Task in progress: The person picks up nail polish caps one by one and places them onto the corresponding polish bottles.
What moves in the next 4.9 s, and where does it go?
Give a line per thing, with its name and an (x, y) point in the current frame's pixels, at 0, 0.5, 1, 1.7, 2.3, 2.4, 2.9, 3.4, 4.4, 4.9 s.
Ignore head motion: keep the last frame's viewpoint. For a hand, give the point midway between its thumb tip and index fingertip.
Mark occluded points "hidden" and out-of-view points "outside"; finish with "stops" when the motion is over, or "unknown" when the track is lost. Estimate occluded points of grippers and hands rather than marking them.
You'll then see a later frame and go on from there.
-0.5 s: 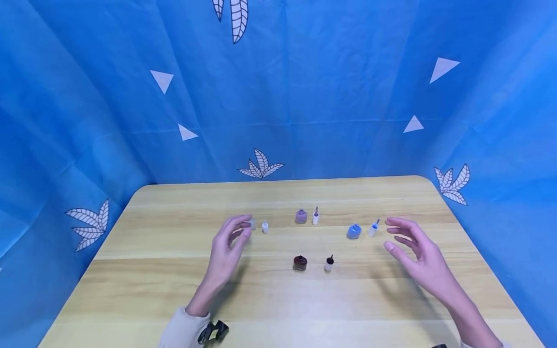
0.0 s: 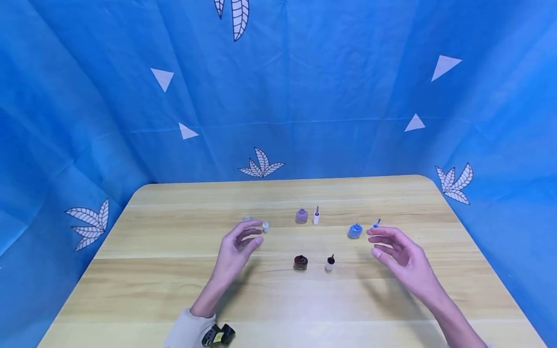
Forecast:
dark red nail polish bottle: (300, 263) (300, 263) (300, 263) (300, 263) (300, 263) (301, 262) (302, 262) (301, 247) (298, 236) (295, 230)
white cap with dark red brush: (330, 264) (330, 264) (330, 264) (330, 264) (330, 264) (330, 264) (332, 263) (337, 255) (335, 235) (334, 233)
left hand: (258, 232) (263, 237) (275, 248) (291, 255) (298, 263) (299, 264) (301, 266) (301, 250) (299, 239) (296, 233)
right hand: (370, 241) (360, 239) (347, 250) (338, 264) (328, 265) (327, 266) (325, 267) (333, 260) (329, 241) (329, 239)

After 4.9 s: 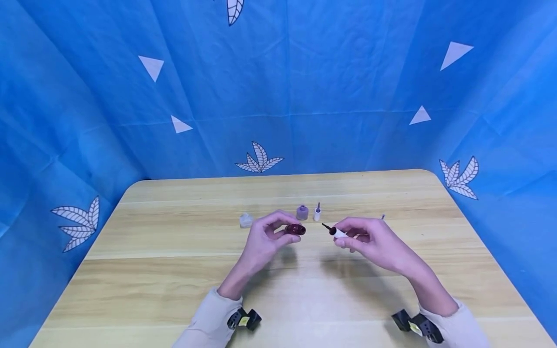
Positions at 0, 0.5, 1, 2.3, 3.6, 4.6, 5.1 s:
white cap with dark red brush: (337, 233) (340, 228) (338, 225) (337, 223) (330, 230) (324, 233) (324, 233)
right hand: (331, 239) (335, 233) (337, 225) (337, 225) (331, 233) (327, 235) (327, 234)

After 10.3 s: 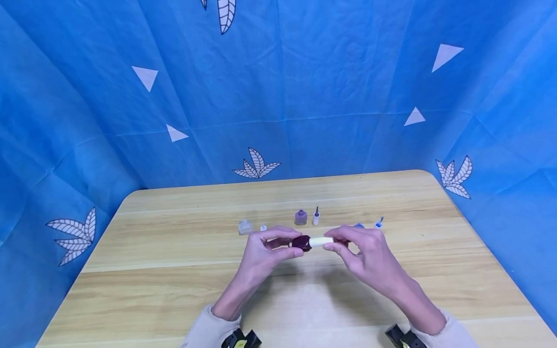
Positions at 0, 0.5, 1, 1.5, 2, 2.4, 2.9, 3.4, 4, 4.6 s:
dark red nail polish bottle: (301, 243) (306, 243) (312, 254) (311, 268) (311, 278) (310, 283) stops
white cap with dark red brush: (321, 241) (320, 236) (319, 245) (313, 259) (311, 269) (311, 275) stops
left hand: (298, 244) (302, 242) (307, 257) (307, 272) (306, 283) (305, 287) (302, 289) (290, 273) (256, 236) (239, 222)
right hand: (321, 243) (321, 235) (316, 245) (310, 260) (309, 271) (310, 279) (311, 279) (309, 252) (287, 235) (268, 229)

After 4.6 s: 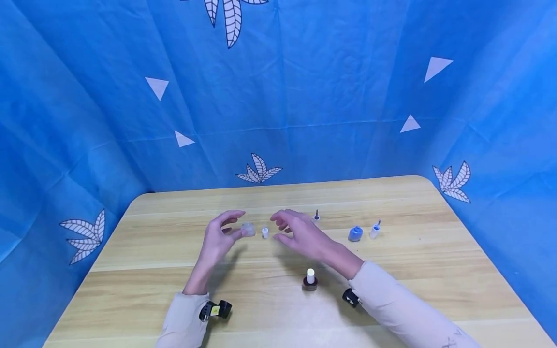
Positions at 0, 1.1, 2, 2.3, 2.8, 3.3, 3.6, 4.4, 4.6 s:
clear nail polish bottle: (247, 230) (247, 230) (248, 230) (249, 228) (256, 220) (271, 215) (277, 209) stops
white cap with clear brush: (265, 233) (265, 233) (267, 232) (270, 229) (280, 222) (302, 216) (314, 210) (338, 206) (340, 204)
left hand: (241, 223) (242, 229) (241, 230) (244, 227) (253, 217) (266, 212) (273, 206) stops
right hand: (269, 230) (261, 232) (262, 234) (265, 230) (276, 225) (299, 217) (309, 212) (332, 207) (334, 205)

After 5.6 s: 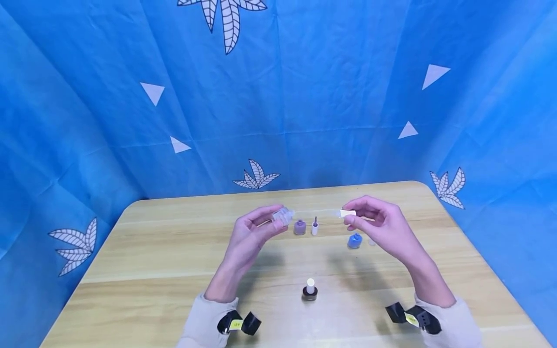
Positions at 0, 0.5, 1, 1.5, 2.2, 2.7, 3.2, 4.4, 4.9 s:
clear nail polish bottle: (283, 217) (285, 220) (287, 221) (290, 224) (290, 226) stops
white cap with clear brush: (347, 214) (341, 214) (334, 215) (329, 219) (325, 222) (321, 223) (318, 224) (316, 226) (314, 226)
left hand: (279, 217) (281, 219) (284, 220) (287, 223) (289, 224) (291, 225) stops
right hand: (344, 215) (341, 217) (335, 218) (330, 221) (327, 225) (323, 226) (320, 227) stops

